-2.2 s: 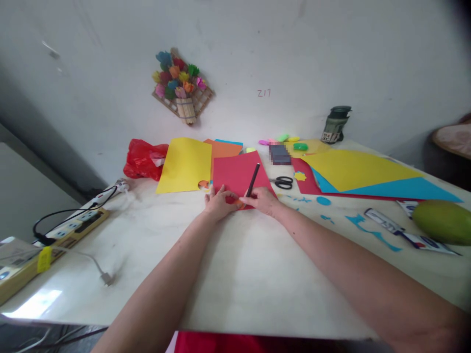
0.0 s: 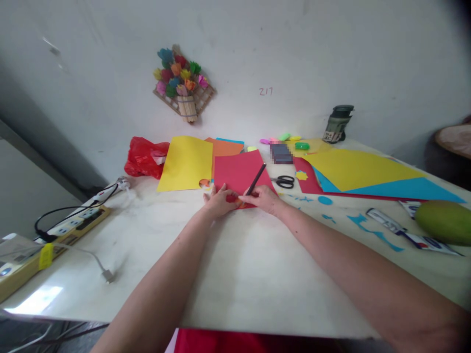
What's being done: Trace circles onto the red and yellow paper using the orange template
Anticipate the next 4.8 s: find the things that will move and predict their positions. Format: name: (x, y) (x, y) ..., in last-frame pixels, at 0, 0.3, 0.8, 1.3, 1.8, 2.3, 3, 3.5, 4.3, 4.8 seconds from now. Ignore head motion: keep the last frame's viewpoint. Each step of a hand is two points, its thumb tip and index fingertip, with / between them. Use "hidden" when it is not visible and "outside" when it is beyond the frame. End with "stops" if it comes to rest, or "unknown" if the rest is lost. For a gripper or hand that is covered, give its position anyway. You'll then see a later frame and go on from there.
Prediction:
black pen: (255, 180) (265, 165) (243, 195) (249, 170) (257, 185) (246, 188) (256, 183) (255, 185) (245, 198) (245, 198)
right hand: (241, 197)/(243, 198) (255, 181)/(260, 187) (248, 203)/(255, 202) (248, 185)/(251, 192) (242, 201)/(244, 201) (246, 201)/(255, 203) (241, 199)/(242, 200) (242, 200)/(242, 202) (250, 193)/(260, 196) (303, 169)/(307, 167)

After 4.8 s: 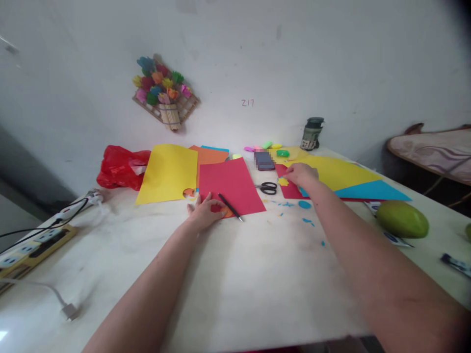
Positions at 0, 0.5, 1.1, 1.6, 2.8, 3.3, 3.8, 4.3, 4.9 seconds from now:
yellow paper flower cutout: (283, 181) (282, 179) (274, 171) hidden (261, 183) stops
small blue paper cutout: hidden hidden (275, 182) (263, 186) (279, 166) (265, 179) (287, 164) (286, 165) (283, 170)
right hand: (284, 176)/(287, 174) (280, 183)/(284, 178) (269, 173)/(277, 178) (265, 185)/(267, 183) (280, 170)/(280, 165) (272, 184)/(266, 177) (285, 166)/(286, 163) stops

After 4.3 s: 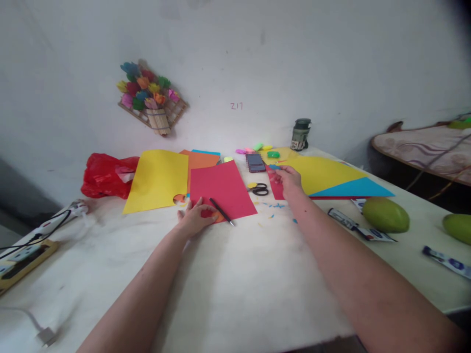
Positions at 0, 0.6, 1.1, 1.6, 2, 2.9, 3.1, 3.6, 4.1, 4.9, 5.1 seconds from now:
black pen: (222, 212) (222, 212) (222, 212) (222, 212) (222, 212) (232, 190) (231, 197) (227, 193) (225, 197) stops
small blue paper cutout: (274, 168) (272, 172) (269, 177) (270, 189) stops
right hand: (276, 169)/(277, 169) (274, 171)/(276, 168) (271, 174)/(272, 172) (271, 174)/(271, 171) (224, 210)/(236, 212) (220, 207)/(220, 207) (218, 213)/(219, 212) (216, 213)/(218, 213) (215, 216)/(216, 215) stops

